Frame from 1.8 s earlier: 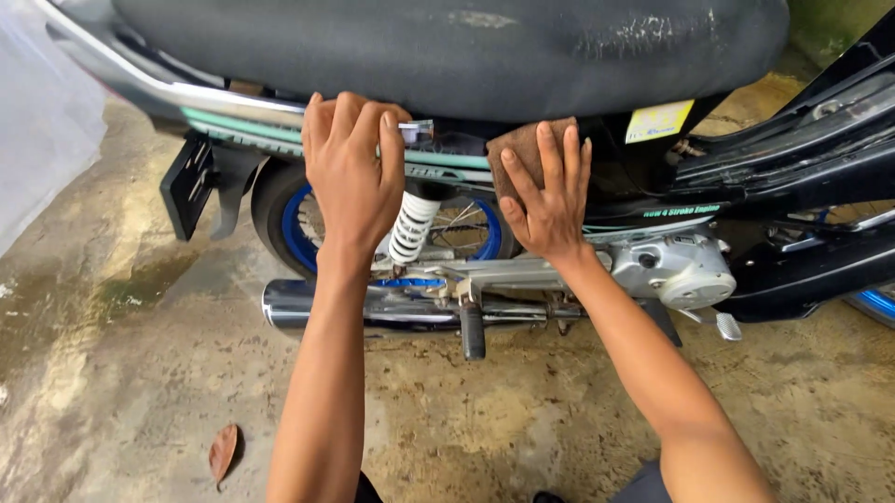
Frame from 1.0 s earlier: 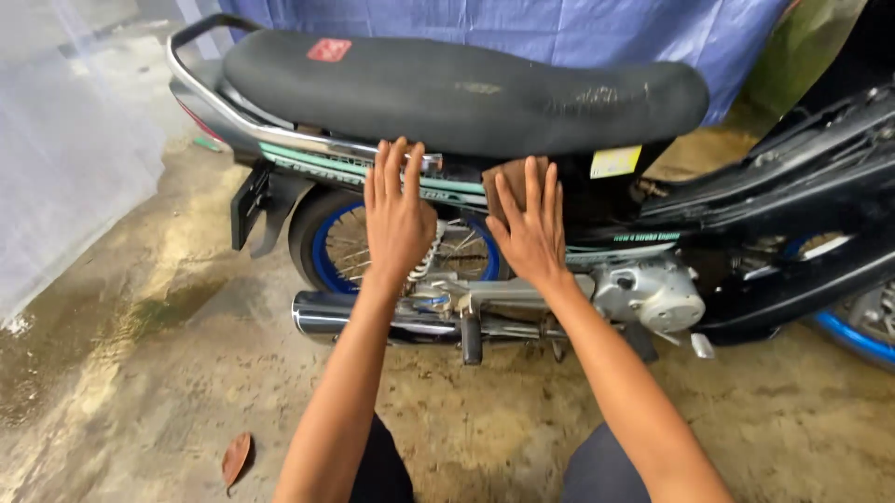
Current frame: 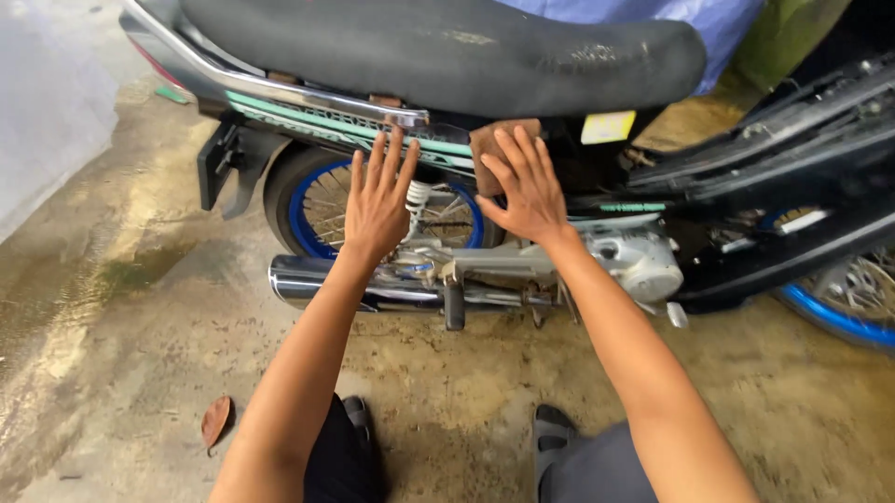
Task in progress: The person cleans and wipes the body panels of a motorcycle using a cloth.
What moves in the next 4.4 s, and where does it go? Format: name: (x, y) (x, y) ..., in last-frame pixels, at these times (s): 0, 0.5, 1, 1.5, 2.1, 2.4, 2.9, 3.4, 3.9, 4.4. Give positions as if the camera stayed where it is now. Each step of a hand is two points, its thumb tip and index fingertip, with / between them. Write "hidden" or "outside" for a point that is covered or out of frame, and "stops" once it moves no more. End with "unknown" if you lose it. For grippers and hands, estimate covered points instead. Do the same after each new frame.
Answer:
brown cloth: (506, 156) (442, 156) (347, 157) (450, 149) (449, 161) (391, 164) (422, 155) (528, 160) (441, 152) (467, 160)
left hand: (390, 201)/(413, 144) (356, 201)/(364, 143) (340, 202)/(321, 148) (429, 202)/(427, 141) (323, 198)/(302, 141) (344, 196)/(342, 139) (367, 198)/(353, 140) (358, 205)/(354, 142) (362, 201)/(355, 138) (376, 203)/(373, 143)
right hand: (482, 203)/(490, 158) (421, 188)/(406, 159) (343, 178)/(319, 156) (420, 184)/(424, 152) (417, 195)/(405, 163) (371, 187)/(355, 166) (409, 186)/(391, 159) (492, 180)/(501, 154) (427, 167)/(404, 161) (458, 173)/(440, 167)

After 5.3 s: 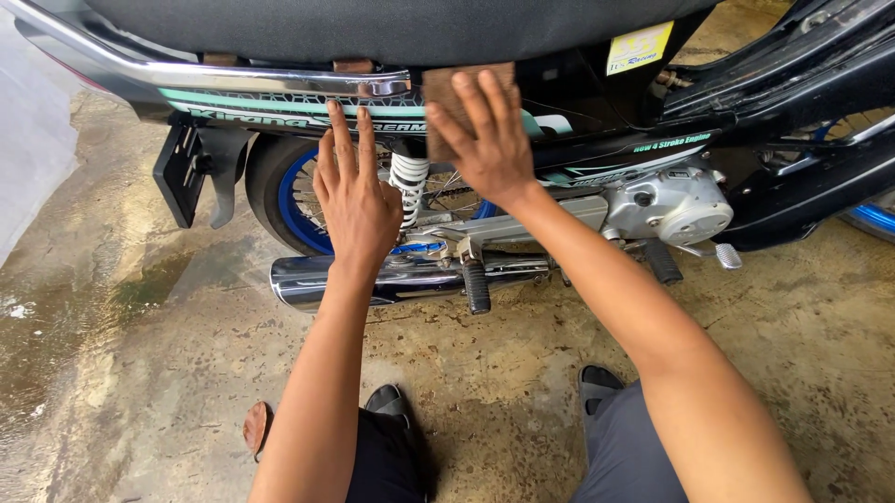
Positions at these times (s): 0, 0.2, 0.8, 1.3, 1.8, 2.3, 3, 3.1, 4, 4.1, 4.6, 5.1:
brown cloth: (470, 112) (426, 112) (450, 113) (570, 100) (481, 112) (440, 116) (566, 102) (533, 109) (508, 116) (543, 115) (578, 102) (439, 115)
left hand: (374, 190)/(358, 111) (376, 183)/(364, 110) (387, 178)/(374, 111) (388, 191)/(384, 114) (389, 193)/(382, 119) (379, 183)/(379, 111) (379, 189)/(382, 109) (372, 189)/(384, 112) (398, 187)/(404, 111) (409, 190)/(410, 112) (416, 189)/(418, 112) (386, 183)/(375, 114)
right hand: (447, 126)/(434, 111) (404, 137)/(380, 109) (430, 153)/(422, 119) (518, 136)/(547, 87) (434, 144)/(441, 112) (423, 138)/(401, 122) (514, 128)/(536, 92) (484, 138)/(495, 110) (482, 146)/(471, 129) (510, 144)/(507, 120) (526, 126)/(546, 92) (413, 145)/(398, 118)

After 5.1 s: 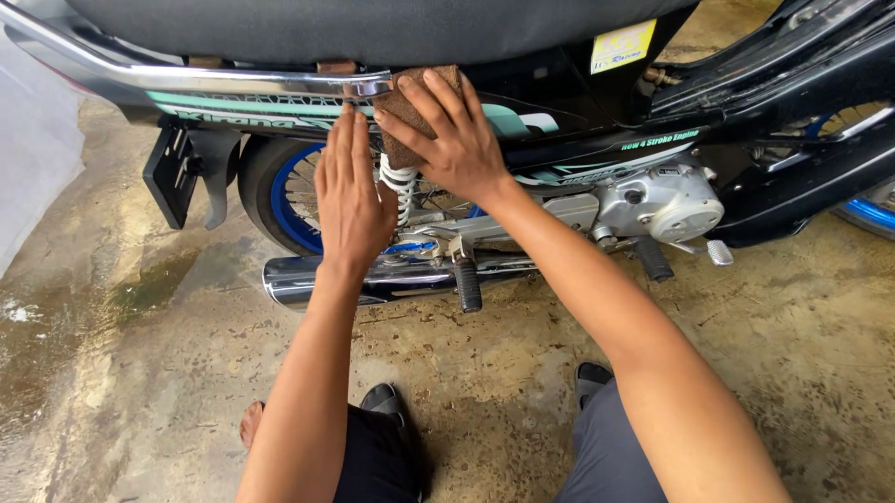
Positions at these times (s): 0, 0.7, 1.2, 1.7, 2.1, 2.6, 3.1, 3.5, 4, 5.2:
brown cloth: (420, 115) (556, 95) (553, 98) (418, 122) (444, 117) (462, 115) (452, 114) (447, 122) (419, 149) (399, 178)
left hand: (368, 182)/(354, 115) (368, 191)/(351, 118) (366, 193)/(351, 120) (359, 188)/(331, 119) (351, 188)/(336, 117) (434, 203)/(463, 130) (421, 190)/(441, 128) (407, 166)/(407, 154) (376, 152)/(426, 143) (373, 187)/(407, 180)
right hand: (396, 145)/(377, 118) (506, 123)/(535, 74) (502, 120)/(531, 82) (389, 140)/(370, 118) (415, 161)/(407, 123) (443, 135)/(458, 82) (428, 154)/(432, 90) (416, 161)/(425, 99) (411, 215)/(400, 114) (390, 209)/(367, 170)

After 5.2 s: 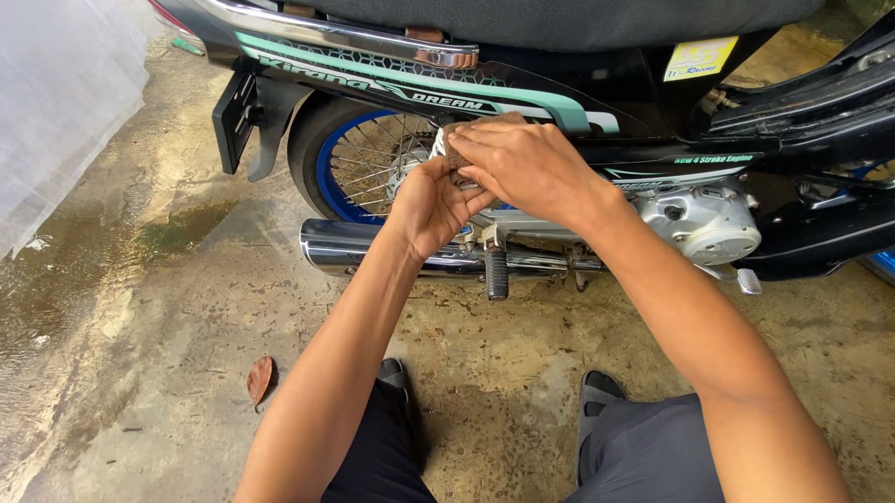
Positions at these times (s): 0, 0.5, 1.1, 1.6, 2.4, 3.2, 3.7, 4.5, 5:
brown cloth: (478, 148) (476, 143) (482, 136) (470, 136) (477, 143) (481, 171) (474, 171) (478, 169) (492, 133)
left hand: (449, 154)/(482, 152) (434, 136)/(478, 137) (459, 131)/(468, 125) (453, 132)/(462, 117) (467, 138)/(469, 123) (446, 127)/(469, 134) (447, 134)/(473, 143) (459, 137)/(477, 129) (472, 179)/(463, 131)
right hand: (467, 176)/(452, 135) (476, 201)/(445, 136) (497, 118)/(480, 87) (471, 126)/(485, 90) (486, 95)/(496, 94) (472, 146)/(464, 123) (475, 173)/(460, 156) (472, 159)/(460, 119) (497, 122)/(501, 89)

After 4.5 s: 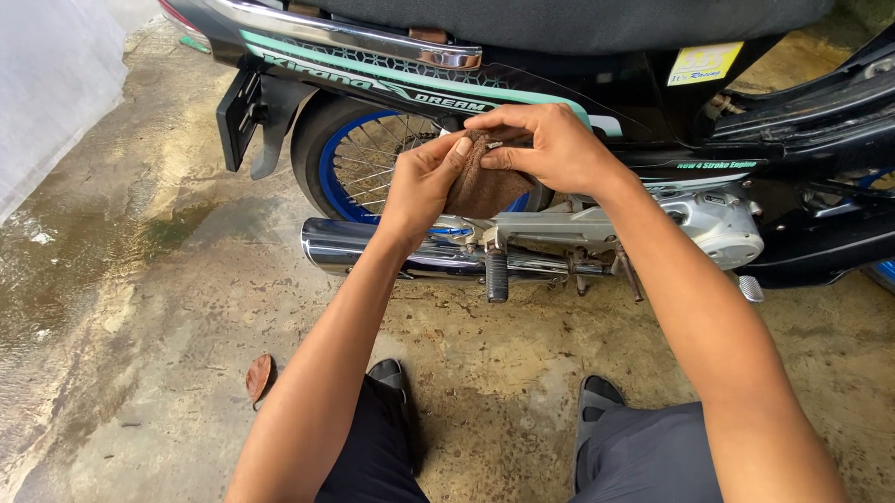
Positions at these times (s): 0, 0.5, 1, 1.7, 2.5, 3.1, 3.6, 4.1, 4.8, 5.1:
brown cloth: (484, 175) (499, 139) (506, 156) (495, 159) (500, 160) (497, 131) (491, 146) (469, 124) (479, 128) (540, 79)
left hand: (465, 143)/(483, 135) (478, 184)/(470, 137) (495, 181)/(470, 154) (486, 165)/(468, 154) (488, 212)/(492, 178) (477, 142)/(480, 138) (481, 153)/(481, 136) (445, 120)/(475, 115) (468, 146)/(472, 127) (450, 138)/(442, 124)
right hand: (479, 164)/(467, 124) (504, 127)/(508, 95) (504, 117)/(503, 93) (500, 110)/(502, 87) (506, 131)/(492, 133) (515, 99)/(506, 97) (507, 131)/(493, 100) (519, 142)/(482, 135) (509, 132)/(497, 116) (544, 95)/(562, 64)

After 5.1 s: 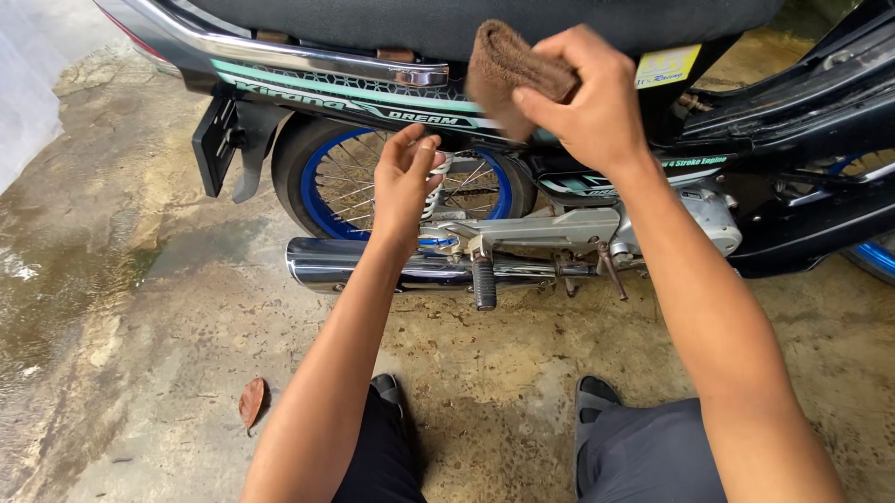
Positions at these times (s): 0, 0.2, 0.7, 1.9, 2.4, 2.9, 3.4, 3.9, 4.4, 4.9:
brown cloth: (515, 78) (521, 73) (479, 120) (505, 109) (504, 106) (500, 110) (495, 110) (574, 112) (579, 113) (487, 121)
left hand: (430, 140)/(422, 127) (438, 129)/(447, 118) (451, 138)/(447, 119) (479, 144)/(489, 145) (461, 124)/(464, 130) (389, 163)/(379, 127) (416, 166)/(418, 101) (434, 181)/(426, 110) (404, 176)/(403, 101) (427, 173)/(414, 101)
right hand: (520, 95)/(535, 63) (502, 108)/(520, 108) (450, 172)/(470, 148) (475, 136)/(478, 89) (489, 148)/(486, 102) (464, 128)/(458, 90) (440, 155)/(448, 99) (526, 137)/(540, 92) (527, 136)/(548, 92) (462, 132)/(440, 110)

